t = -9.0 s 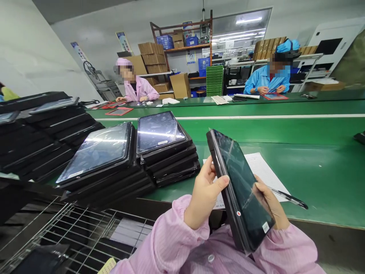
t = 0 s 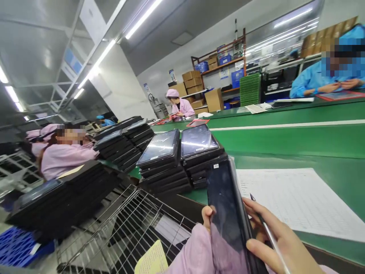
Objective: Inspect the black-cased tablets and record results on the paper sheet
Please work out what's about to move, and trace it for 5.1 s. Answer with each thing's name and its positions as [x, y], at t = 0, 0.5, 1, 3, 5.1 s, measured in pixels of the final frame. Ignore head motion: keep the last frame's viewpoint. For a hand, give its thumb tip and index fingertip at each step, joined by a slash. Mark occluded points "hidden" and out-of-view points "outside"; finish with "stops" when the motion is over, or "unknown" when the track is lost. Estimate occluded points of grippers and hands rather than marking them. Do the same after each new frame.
dark tablet in plastic sleeve: [226, 219] [245, 224] [268, 214] [249, 199] [256, 192]
black foam pad: hidden hidden [261, 217] [271, 228] hidden
black and clear pen: [270, 236] [309, 256] [307, 209] [321, 236] hidden
right hand: [246, 238]/[239, 201] [272, 226]/[261, 204] [264, 188]/[259, 185] [260, 195]/[250, 174] unknown

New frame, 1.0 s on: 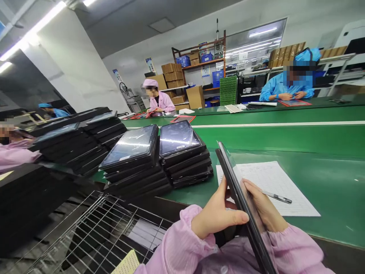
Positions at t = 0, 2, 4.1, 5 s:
dark tablet in plastic sleeve: [245, 205] [230, 195] [236, 187] [224, 181]
black foam pad: [240, 209] [250, 221] hidden hidden
black and clear pen: [275, 196] [291, 222] hidden hidden
right hand: [242, 181]/[237, 179] [241, 190]/[231, 170] unknown

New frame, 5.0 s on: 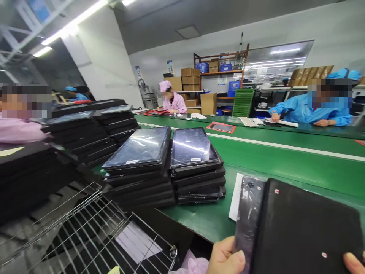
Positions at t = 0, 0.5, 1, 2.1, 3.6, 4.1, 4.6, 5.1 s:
black and clear pen: hidden hidden hidden [314, 205] [288, 204] [302, 204] [301, 205] [302, 200]
left hand: [243, 252]/[256, 255] [235, 209]/[227, 177] [222, 186]/[209, 159] [245, 255]/[241, 226] [241, 231]/[243, 237] unknown

